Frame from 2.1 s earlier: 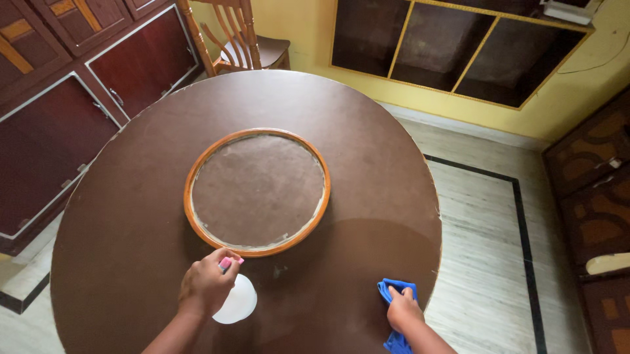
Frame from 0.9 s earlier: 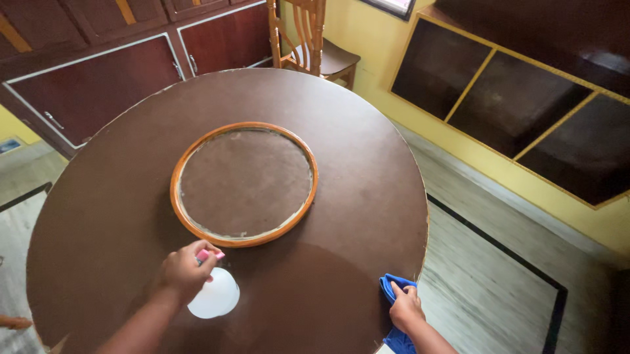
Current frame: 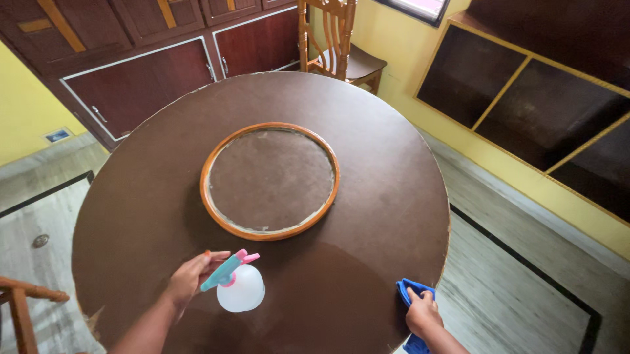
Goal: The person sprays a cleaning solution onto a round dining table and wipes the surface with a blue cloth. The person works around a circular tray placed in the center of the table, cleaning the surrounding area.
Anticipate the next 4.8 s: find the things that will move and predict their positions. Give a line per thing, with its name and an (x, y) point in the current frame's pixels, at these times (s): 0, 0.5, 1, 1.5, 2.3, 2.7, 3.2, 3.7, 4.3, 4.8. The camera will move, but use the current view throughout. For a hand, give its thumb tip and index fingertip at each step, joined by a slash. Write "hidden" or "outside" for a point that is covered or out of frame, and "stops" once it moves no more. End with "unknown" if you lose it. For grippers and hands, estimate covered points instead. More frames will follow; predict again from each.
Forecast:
white spray bottle with teal and pink trigger: (238, 283) (238, 283) (246, 291) (253, 304) (254, 308) (265, 306) (270, 309) (275, 308) (289, 281) (277, 279)
blue cloth: (416, 311) (416, 310) (414, 310) (412, 316) (412, 323) stops
left hand: (209, 255)/(228, 256) (247, 288)/(234, 252) (266, 263)/(270, 248) (286, 268)/(289, 266) (294, 268)/(291, 266) (305, 275)/(302, 275) (320, 284)/(315, 284) (327, 290)/(325, 289) (319, 266)/(318, 242) (289, 297)/(295, 238)
right hand: (418, 312)/(410, 287) (419, 314)/(408, 289) (418, 316)/(407, 290) (415, 318)/(404, 292) (414, 325)/(403, 298) stops

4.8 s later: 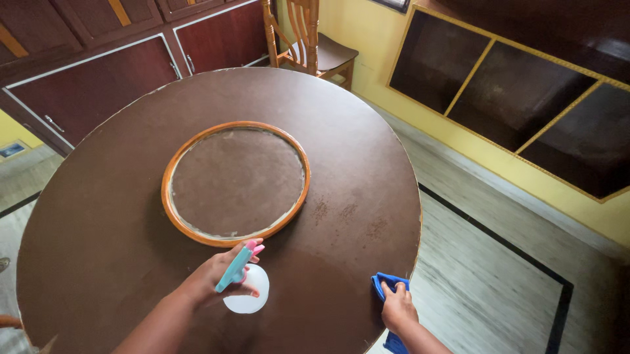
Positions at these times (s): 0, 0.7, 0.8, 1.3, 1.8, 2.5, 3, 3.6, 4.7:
white spray bottle with teal and pink trigger: (244, 282) (243, 287) (243, 287) (251, 298) (251, 301) (273, 284) (279, 287) stops
blue cloth: (393, 306) (390, 306) (390, 308) (342, 320) (341, 323) (412, 285) (398, 276) (379, 285) (415, 294)
left hand: (258, 298)/(260, 238) (212, 241)/(222, 234) (241, 253)/(241, 238) (258, 274)/(257, 258) (255, 269)/(257, 261) (280, 255)/(278, 252) (278, 254)/(276, 254) (274, 256)/(275, 255) (271, 256)/(271, 256)
right hand: (394, 308)/(383, 281) (391, 304)/(382, 278) (388, 302)/(383, 279) (340, 332)/(323, 304) (340, 334)/(327, 305) (419, 293)/(404, 269) (405, 292)/(383, 270) (384, 298)/(355, 288) (411, 303)/(393, 285)

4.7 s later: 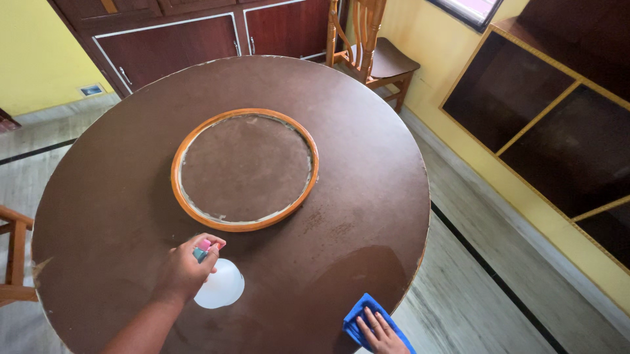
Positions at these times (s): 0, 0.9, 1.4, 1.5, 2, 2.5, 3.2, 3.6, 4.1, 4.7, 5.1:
white spray bottle with teal and pink trigger: (218, 278) (219, 280) (219, 281) (220, 280) (216, 283) (215, 283) (217, 278) (218, 274) (216, 267) (218, 263) (221, 262)
blue cloth: (375, 327) (371, 287) (356, 292) (368, 279) (404, 266) (337, 303) (329, 302) (308, 283) (294, 261) (316, 236) (340, 219)
left hand: (217, 245)/(221, 244) (216, 247)/(222, 246) (218, 246)/(223, 245) (217, 247)/(222, 246) (215, 249)/(220, 249) (213, 249)/(219, 245) (216, 247)/(219, 241) (218, 243)/(220, 238) (216, 238)/(218, 233) (216, 235)/(219, 230) (218, 233)/(222, 229)
right hand: (369, 335)/(355, 310) (370, 300)/(357, 272) (354, 305)/(335, 281) (368, 290)/(350, 266) (400, 271)/(395, 244) (334, 321)/(313, 294) (322, 331)/(295, 305) (300, 310)/(274, 283) (283, 287)/(261, 259) (307, 256)/(288, 229) (329, 232)/(314, 206)

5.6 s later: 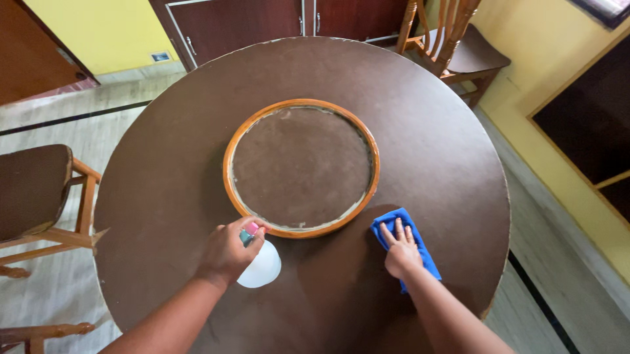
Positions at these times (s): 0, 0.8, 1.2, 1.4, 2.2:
white spray bottle with teal and pink trigger: (259, 260) (259, 261) (257, 262) (257, 264) (246, 267)
blue cloth: (405, 246) (366, 294) (422, 279) (447, 285) (423, 330)
left hand: (264, 230)/(266, 226) (265, 229)/(268, 228) (260, 230)/(265, 229) (259, 231)/(264, 229) (250, 233)/(255, 232)
right hand: (396, 256)/(381, 223) (355, 306)/(338, 276) (414, 287)/(401, 251) (441, 293)/(433, 255) (416, 340)/(414, 298)

